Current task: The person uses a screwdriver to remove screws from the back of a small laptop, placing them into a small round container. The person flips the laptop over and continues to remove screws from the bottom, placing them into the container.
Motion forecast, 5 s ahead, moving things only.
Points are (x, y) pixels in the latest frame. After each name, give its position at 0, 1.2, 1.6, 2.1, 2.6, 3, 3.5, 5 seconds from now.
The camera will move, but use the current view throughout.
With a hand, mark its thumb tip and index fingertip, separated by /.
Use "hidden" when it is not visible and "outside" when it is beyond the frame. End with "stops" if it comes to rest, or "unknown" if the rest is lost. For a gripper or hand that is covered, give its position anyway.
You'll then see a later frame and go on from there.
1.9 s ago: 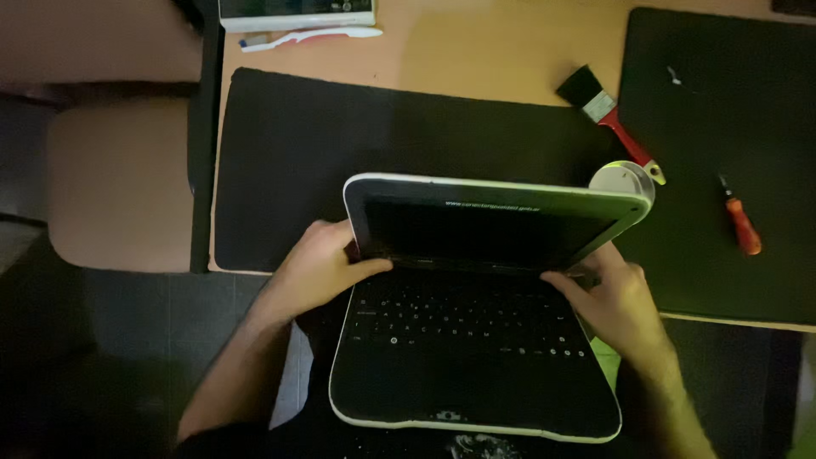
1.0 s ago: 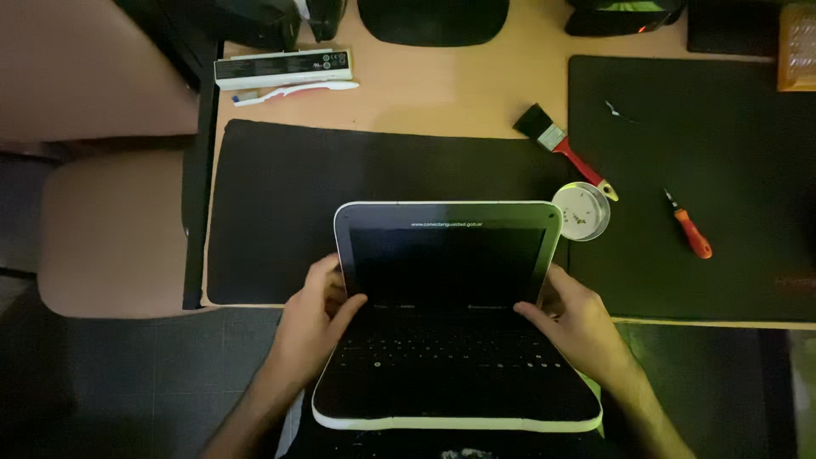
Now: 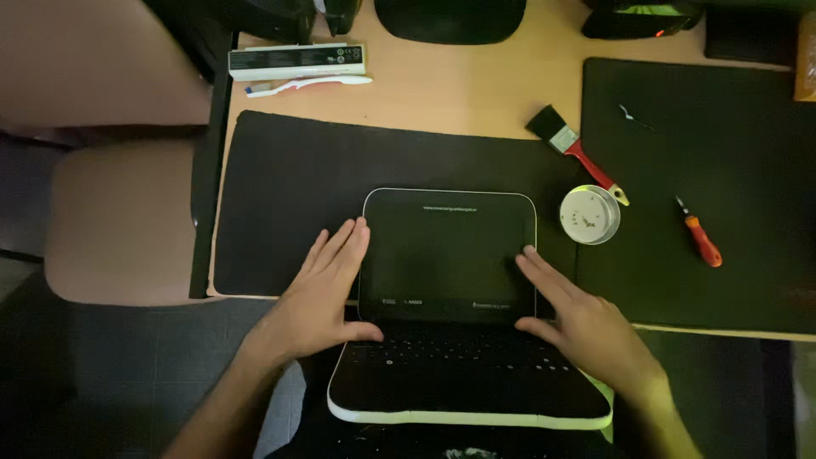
small round metal container: (589, 214) (589, 214) (589, 214) (575, 212) (488, 243) (454, 253) stops
orange-handled screwdriver: (700, 236) (700, 236) (700, 236) (700, 236) (700, 236) (700, 236) (705, 229) (523, 238)
left hand: (384, 341)/(367, 227) (338, 356)/(365, 209) (360, 326)/(376, 211) (430, 202)/(433, 183) (426, 192)/(433, 188) (423, 196)/(437, 198) (435, 194)/(451, 198) (467, 257)/(471, 246)
right hand: (518, 328)/(519, 257) (553, 355)/(535, 256) (578, 281)/(596, 242) (549, 235)/(588, 194) (477, 272)/(485, 219) (493, 263)/(507, 209) (711, 240)/(725, 234) (522, 239)/(526, 234)

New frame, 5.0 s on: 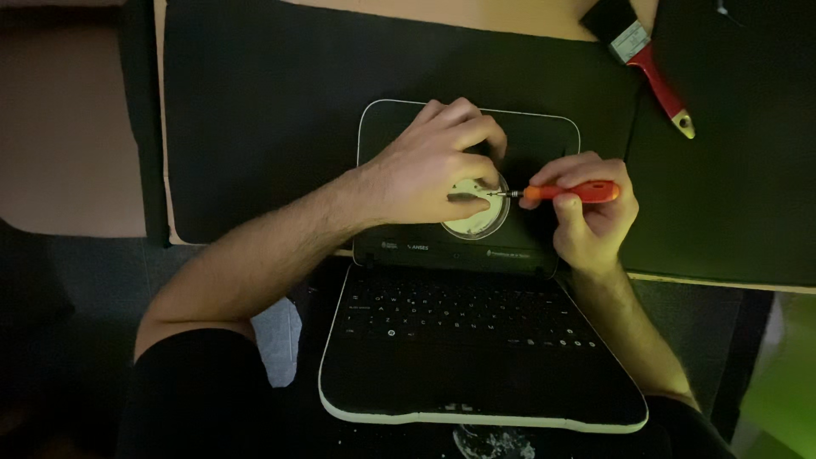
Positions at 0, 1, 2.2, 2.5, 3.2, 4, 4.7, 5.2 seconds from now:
orange-handled screwdriver: (567, 193) (574, 194) (573, 195) (622, 168) (648, 113) (644, 112) (607, 120) (598, 128)
left hand: (485, 204)/(491, 190) (494, 201)/(487, 191) (499, 196)/(485, 186) (500, 194)/(499, 172) (542, 200)/(547, 147) stops
right hand: (564, 192)/(566, 182) (574, 200)/(574, 183) (556, 200)/(576, 185) (603, 166)/(650, 140) (612, 111)/(649, 79) (602, 115)/(645, 81) (589, 130)/(597, 110) (598, 132)/(595, 102)

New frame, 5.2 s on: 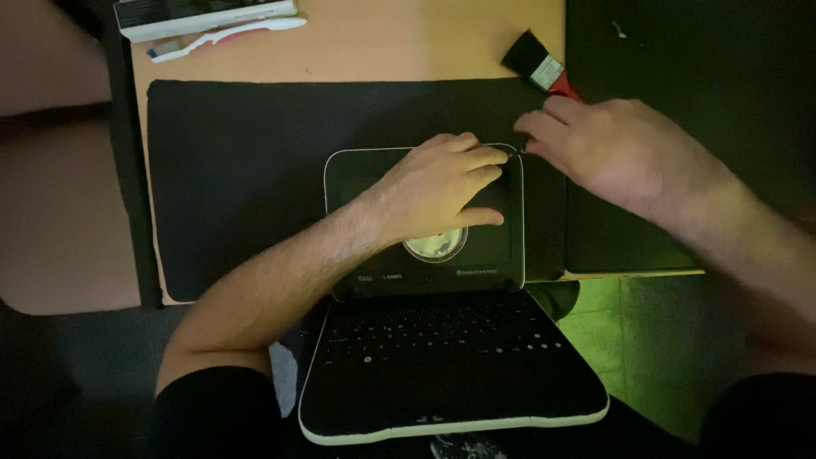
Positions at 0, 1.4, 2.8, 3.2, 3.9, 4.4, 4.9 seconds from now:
right hand: (535, 152)/(527, 126) (521, 151)/(558, 141) (517, 143)/(548, 138) (521, 151)/(533, 133) (566, 144)/(542, 138) (520, 152)/(550, 141) (525, 151)/(539, 135)

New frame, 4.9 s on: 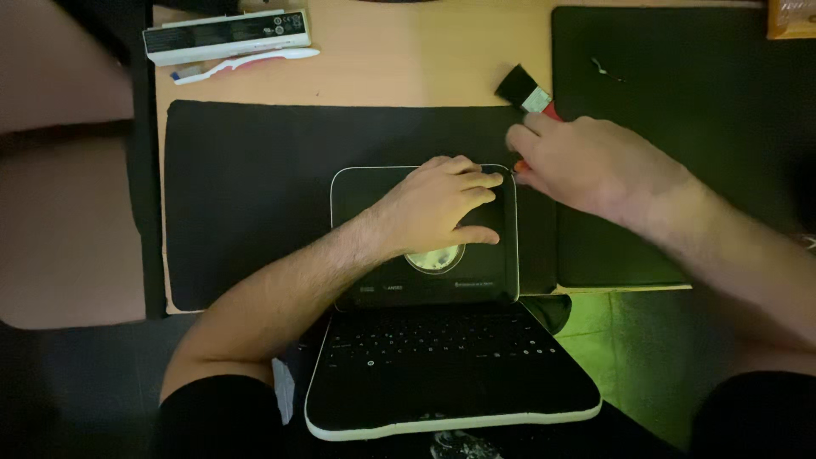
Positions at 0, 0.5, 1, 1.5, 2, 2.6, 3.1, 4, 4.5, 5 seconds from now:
orange-handled screwdriver: (522, 166) hidden hidden hidden (497, 219) (500, 222) (488, 222) (498, 223) stops
left hand: (496, 240)/(490, 199) (500, 244)/(488, 201) (497, 244)/(489, 200) (473, 208)/(489, 184) (430, 247)/(430, 228) (431, 232)/(429, 220) (434, 233)/(433, 221) (443, 233)/(433, 227) stops
right hand: (517, 172)/(530, 158) (533, 172)/(530, 162) (524, 173)/(529, 167) (525, 163)/(538, 166) (473, 227)/(485, 215) (478, 219)/(489, 215) (461, 223)/(475, 217) (484, 221)/(493, 214) (477, 224)/(489, 216) (476, 223)/(487, 217)

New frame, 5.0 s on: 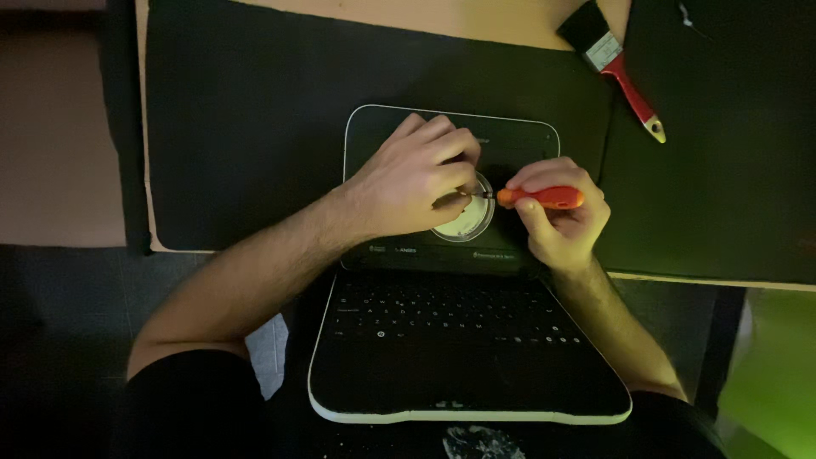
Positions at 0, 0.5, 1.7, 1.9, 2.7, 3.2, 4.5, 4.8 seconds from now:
orange-handled screwdriver: (537, 198) (448, 230) (388, 254) (391, 252) (366, 265) stops
left hand: (469, 197)/(462, 186) (331, 226)/(332, 226) (351, 296)/(354, 278) (350, 289)/(351, 278) stops
right hand: (516, 193)/(526, 187) (433, 253)/(431, 224) (376, 279)/(368, 257) (377, 271)/(371, 257) (402, 255)/(393, 269) (376, 285)/(406, 268) (373, 276)/(406, 258) (402, 259)/(393, 261)

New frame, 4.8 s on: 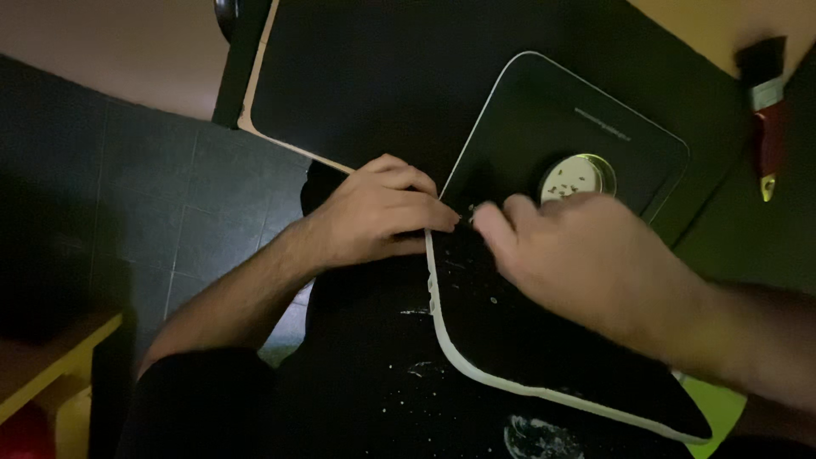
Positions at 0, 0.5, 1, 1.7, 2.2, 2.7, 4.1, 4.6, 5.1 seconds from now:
orange-handled screwdriver: (472, 222) (477, 224) hidden hidden hidden (729, 195) (669, 211) (674, 215) (699, 282)
left hand: (437, 243)/(452, 227) (434, 245)/(453, 226) (435, 243)/(452, 228) (432, 245)/(453, 228) (426, 242)/(448, 232) (470, 187)/(486, 188) (592, 198)/(584, 193) (594, 200)/(582, 195) (570, 255)/(584, 255)
right hand: (518, 230)/(506, 229) (477, 223)/(516, 226) (514, 212)/(494, 232) (491, 232)/(475, 232) (503, 226)/(493, 243) (726, 202)/(718, 182) (668, 214)/(666, 197) (671, 218)/(667, 202) (711, 288)/(696, 270)

